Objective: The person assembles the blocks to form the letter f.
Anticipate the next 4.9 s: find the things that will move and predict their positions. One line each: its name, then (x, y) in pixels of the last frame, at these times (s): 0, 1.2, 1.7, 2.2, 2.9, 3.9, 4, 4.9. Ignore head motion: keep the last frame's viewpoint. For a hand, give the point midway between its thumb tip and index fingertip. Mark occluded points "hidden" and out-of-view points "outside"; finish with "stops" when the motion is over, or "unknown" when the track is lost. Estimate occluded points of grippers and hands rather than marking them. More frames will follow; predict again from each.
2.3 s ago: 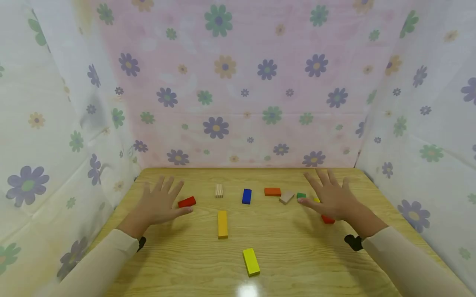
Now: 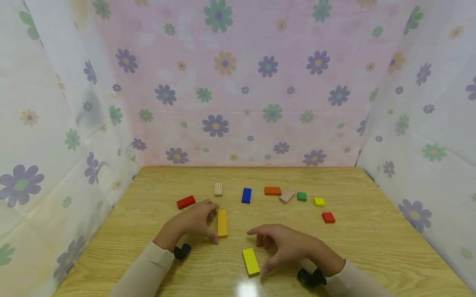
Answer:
long light orange block: (222, 224) (223, 223) (225, 223) (230, 223) (238, 226) (242, 227) stops
left hand: (224, 225) (226, 226) (226, 226) (232, 225) (240, 229) (244, 228) stops
right hand: (259, 252) (257, 263) (256, 262) stops

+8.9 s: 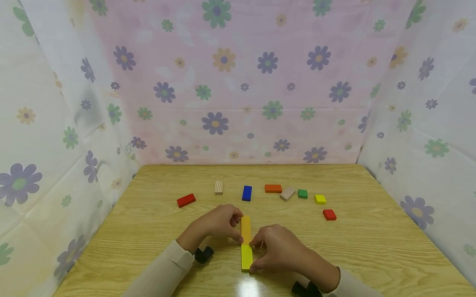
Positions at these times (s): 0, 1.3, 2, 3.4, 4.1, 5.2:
left hand: (247, 231) (247, 231) (247, 229) (248, 189) stops

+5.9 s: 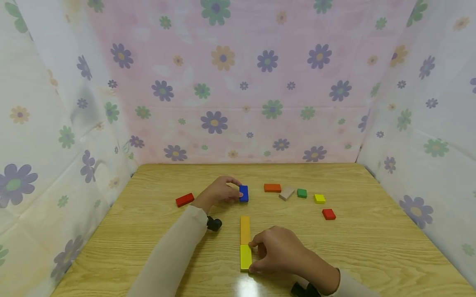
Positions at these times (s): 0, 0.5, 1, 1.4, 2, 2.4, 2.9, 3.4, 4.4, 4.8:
blue block: (244, 194) (244, 196) (245, 201) (245, 202) (245, 204) stops
left hand: (247, 191) (247, 194) (248, 198) (247, 200) (248, 202) (248, 203) (247, 205) stops

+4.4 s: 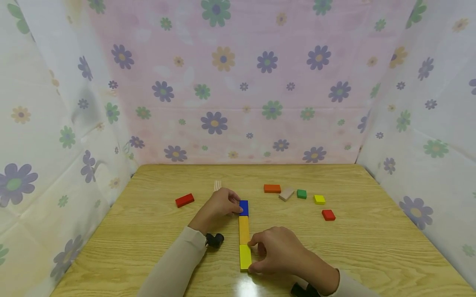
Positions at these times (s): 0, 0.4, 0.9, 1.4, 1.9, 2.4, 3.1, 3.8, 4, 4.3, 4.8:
right hand: (253, 260) (253, 261) (252, 261) (252, 261) (252, 261) (251, 261) (251, 261) (252, 261) (251, 260) (251, 260) (256, 245)

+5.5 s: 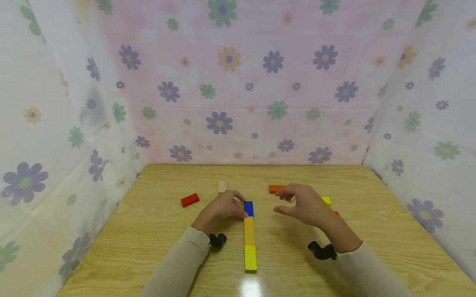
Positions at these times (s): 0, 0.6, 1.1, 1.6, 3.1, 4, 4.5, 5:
plain beige wooden block: (291, 195) (291, 195) (291, 195) (291, 195) (290, 198) (289, 201) (286, 196) (281, 197)
right hand: (279, 205) (293, 187) (297, 191) (299, 194) (299, 203) (299, 202) (295, 198) (290, 198)

